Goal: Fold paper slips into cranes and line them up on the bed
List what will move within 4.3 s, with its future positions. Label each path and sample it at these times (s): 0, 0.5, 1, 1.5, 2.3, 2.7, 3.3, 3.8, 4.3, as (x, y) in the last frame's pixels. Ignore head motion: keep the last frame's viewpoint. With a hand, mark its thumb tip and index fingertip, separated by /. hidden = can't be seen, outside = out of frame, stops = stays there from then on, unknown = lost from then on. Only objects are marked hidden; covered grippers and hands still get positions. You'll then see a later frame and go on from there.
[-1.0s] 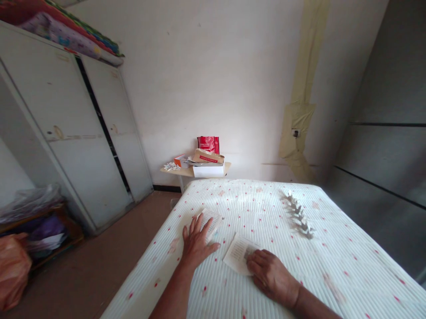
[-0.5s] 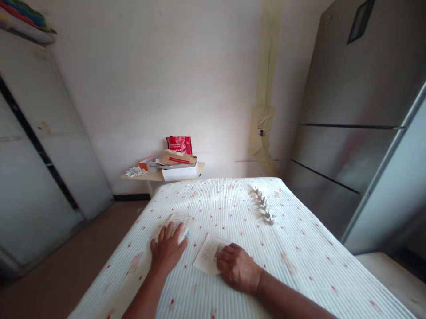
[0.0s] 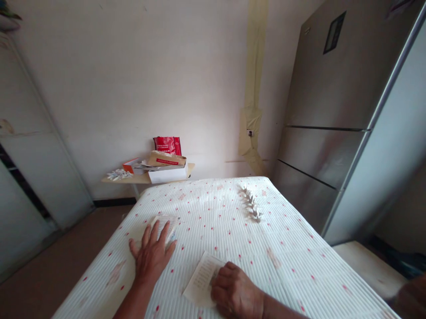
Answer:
square printed paper slip: (205, 281) (207, 275) (209, 272) (209, 267) (209, 266) (209, 265) (208, 264) (208, 260) (210, 265)
left hand: (170, 240)/(167, 225) (205, 288)/(204, 284) (204, 298)/(204, 288) (200, 288)/(202, 291) (199, 285)/(203, 288) (196, 279)/(201, 283) (194, 278)/(196, 285) (194, 271)/(194, 281) (191, 281)/(200, 263)
right hand: (215, 303)/(221, 304) (216, 294)/(214, 285) (220, 278)/(216, 272) (222, 276)/(217, 273) (222, 275)/(217, 273) (223, 276)/(215, 271) (219, 268)/(221, 275) (219, 257)/(225, 267) (220, 264)/(224, 272)

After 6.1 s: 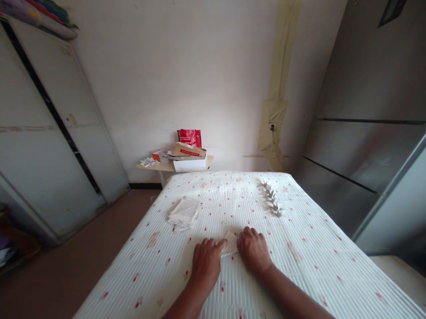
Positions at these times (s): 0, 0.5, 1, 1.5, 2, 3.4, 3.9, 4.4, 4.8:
left hand: (218, 251)/(226, 243) (219, 249)/(227, 240) (225, 249)/(232, 241) (223, 249)/(232, 240) (222, 249)/(231, 242) (220, 254)/(220, 247) (209, 257)/(211, 250) (200, 260)/(206, 251) (226, 278)/(231, 258)
right hand: (241, 237)/(241, 242) (245, 240)/(246, 241) (239, 244)/(241, 238) (243, 249)/(243, 235) (256, 247)/(252, 234) (239, 249)/(235, 252) (239, 250)/(235, 253) (240, 250)/(236, 253) (235, 252)/(235, 253)

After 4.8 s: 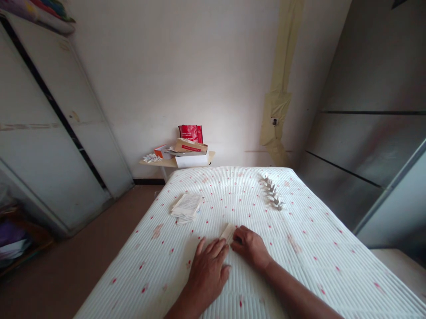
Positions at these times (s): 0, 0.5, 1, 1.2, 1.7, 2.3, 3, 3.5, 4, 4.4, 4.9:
left hand: (228, 268)/(233, 250) (226, 262)/(230, 251) (227, 243)/(225, 232) (226, 244)/(225, 232) (223, 244)/(225, 232) (221, 244)/(225, 242) (219, 242)/(227, 245) (213, 241)/(224, 241) (221, 245)/(223, 250) (219, 235)/(217, 242) (219, 235)/(217, 240)
right hand: (236, 244)/(236, 245) (257, 239)/(251, 236) (249, 243)/(247, 237) (249, 244)/(247, 237) (251, 243)/(247, 240) (247, 243)/(245, 246) (247, 249)/(237, 238) (245, 247)/(234, 242) (243, 243)/(243, 247) (241, 229)/(243, 234) (241, 230)/(242, 231)

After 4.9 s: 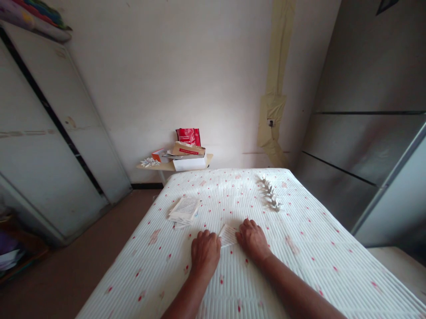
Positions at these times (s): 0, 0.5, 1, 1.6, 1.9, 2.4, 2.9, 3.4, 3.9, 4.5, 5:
left hand: (217, 239)/(215, 244) (217, 238)/(215, 243) (217, 238)/(216, 243) (216, 237)/(216, 243) (217, 237)/(216, 243) (220, 237)/(224, 241) (225, 243)/(222, 238) (225, 244)/(222, 238) (224, 245)/(222, 239) (226, 244)/(222, 239) (221, 245)/(219, 241)
right hand: (239, 232)/(240, 234) (239, 232)/(240, 234) (239, 232)/(240, 234) (238, 231)/(240, 233) (240, 230)/(240, 233) (239, 230)/(237, 233) (234, 241)/(238, 235) (243, 239)/(242, 236) (254, 237)/(251, 233) (237, 239)/(233, 241) (238, 239)/(233, 241)

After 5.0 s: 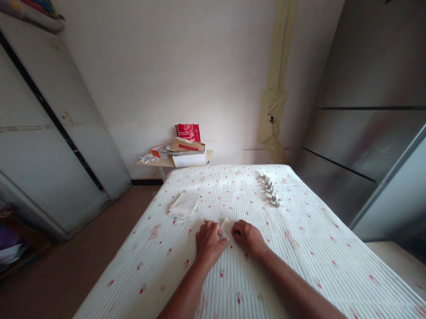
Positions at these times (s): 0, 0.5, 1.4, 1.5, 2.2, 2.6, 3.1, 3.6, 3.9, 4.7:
left hand: (221, 239)/(219, 235) (213, 242)/(213, 238) (217, 238)/(215, 231) (222, 239)/(218, 231) (209, 244)/(213, 236) (205, 245)/(213, 237) (206, 246)/(213, 241) (207, 246)/(213, 243) (209, 244)/(214, 236) (214, 244)/(217, 231)
right hand: (238, 234)/(234, 236) (238, 234)/(234, 237) (236, 235)/(234, 236) (234, 237)/(234, 235) (245, 236)/(239, 235) (251, 235)/(245, 234) (230, 228)/(224, 228) (232, 218)/(228, 220) (234, 215)/(230, 218) (232, 227)/(235, 226)

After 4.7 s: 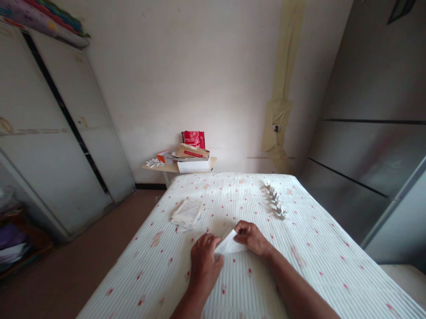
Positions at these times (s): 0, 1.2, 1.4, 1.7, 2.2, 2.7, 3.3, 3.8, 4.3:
square printed paper slip: (230, 244) (225, 244) (224, 240) (234, 254) (235, 254) (233, 251) stops
left hand: (216, 256)/(220, 241) (218, 246)/(217, 242) (215, 248)/(216, 247) (218, 270)/(226, 272) (224, 272)/(228, 277) (223, 249)/(220, 261) (221, 251)/(219, 256) (220, 252)/(221, 251) (218, 252)/(222, 254)
right hand: (235, 238)/(238, 238) (234, 247)/(233, 239) (233, 243)/(236, 243) (244, 260)/(243, 260) (249, 264)/(246, 267) (245, 245)/(247, 251) (244, 244)/(245, 247) (244, 243)/(241, 242) (247, 243)/(243, 244)

